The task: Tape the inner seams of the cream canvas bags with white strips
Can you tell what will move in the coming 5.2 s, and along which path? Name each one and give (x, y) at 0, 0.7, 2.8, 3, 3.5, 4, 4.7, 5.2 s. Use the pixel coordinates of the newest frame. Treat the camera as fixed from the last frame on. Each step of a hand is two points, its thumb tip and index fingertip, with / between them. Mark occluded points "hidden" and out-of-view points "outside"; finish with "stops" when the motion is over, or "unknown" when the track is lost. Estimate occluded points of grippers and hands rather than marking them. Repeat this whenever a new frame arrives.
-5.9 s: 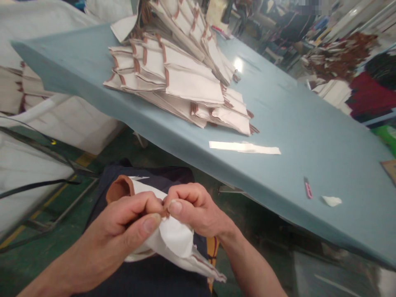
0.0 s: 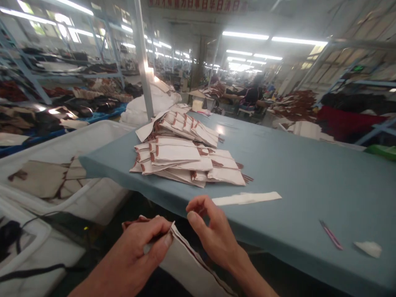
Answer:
cream canvas bag with brown lining: (179, 262) (173, 269) (202, 257) (207, 256) (214, 255) (213, 257) (210, 261) (210, 257)
white tape strip: (246, 198) (246, 198) (253, 192) (253, 192) (262, 191) (256, 190) stops
left hand: (173, 231)/(169, 252) (163, 239)/(165, 254) (192, 232)/(189, 241) (197, 222)/(192, 229) (219, 205)/(219, 198) stops
right hand: (182, 214)/(186, 214) (157, 240)/(174, 241) (215, 199)/(216, 200) (219, 197)/(218, 201) (224, 194)/(224, 202) (224, 194)/(222, 201) (219, 197)/(220, 201) (224, 192)/(226, 198)

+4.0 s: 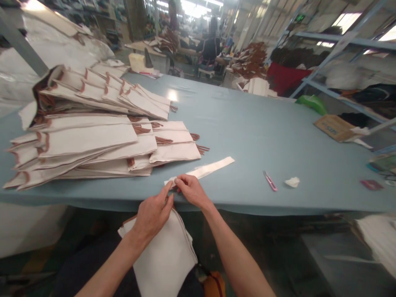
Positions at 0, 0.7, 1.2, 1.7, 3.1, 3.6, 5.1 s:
cream canvas bag with brown lining: (164, 256) (162, 261) (161, 257) hidden hidden outside outside
white tape strip: (202, 171) (198, 173) (202, 172) (200, 171) hidden outside hidden
right hand: (174, 180)/(174, 188) (170, 184)/(171, 188) (174, 178)/(177, 184) (233, 147)/(230, 148) (112, 263)/(139, 248) (157, 254)/(163, 259) outside

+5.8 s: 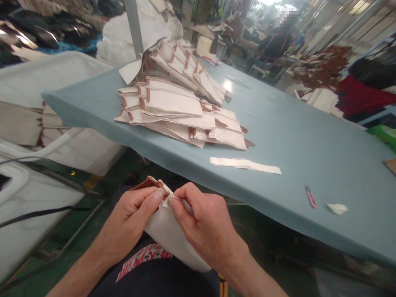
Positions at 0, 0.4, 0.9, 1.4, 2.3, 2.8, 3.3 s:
cream canvas bag with brown lining: (166, 227) (161, 220) (163, 217) (168, 218) (172, 228) (173, 234) (143, 233)
white tape strip: (183, 205) (181, 203) (182, 203) (186, 207) (176, 214) (181, 222) (163, 253)
left hand: (164, 191)/(160, 219) (158, 190)/(158, 217) (164, 194)/(166, 209) (164, 195)/(169, 206) (173, 202)/(175, 211) (172, 201)/(172, 217) (151, 206)/(146, 223)
right hand: (171, 197)/(172, 205) (169, 196)/(170, 203) (168, 193)/(169, 201) (171, 194)/(173, 202) (170, 201)/(180, 207) (179, 208)/(182, 203) (131, 217)/(159, 202)

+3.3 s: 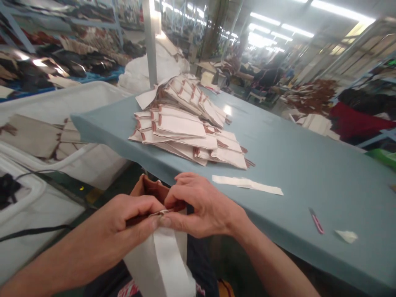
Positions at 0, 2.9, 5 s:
cream canvas bag with brown lining: (155, 243) (165, 237) (178, 243)
white tape strip: (171, 264) (168, 262) (136, 242)
left hand: (162, 218)/(155, 236) (163, 224)/(152, 251) (144, 193)/(122, 213)
right hand: (149, 225)/(169, 215) (168, 230)/(183, 235) (198, 194)/(215, 193)

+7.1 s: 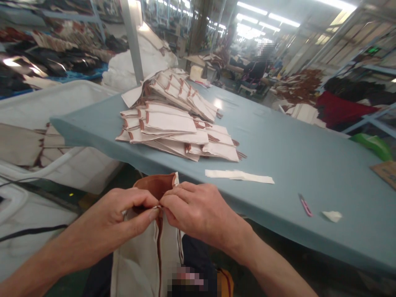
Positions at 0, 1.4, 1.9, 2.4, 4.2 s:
cream canvas bag with brown lining: (150, 243) (149, 251) (140, 259) (139, 268) (142, 259)
white tape strip: (127, 272) (123, 278) (115, 285) outside (113, 290)
left hand: (156, 209)/(150, 225) (144, 211)/(146, 226) (127, 220)/(157, 224) (139, 218)/(130, 247) (147, 211)/(123, 236)
right hand: (164, 203)/(167, 212) (161, 221)/(166, 219) (149, 224)/(163, 224) (161, 235)/(160, 243) (157, 231)/(160, 233)

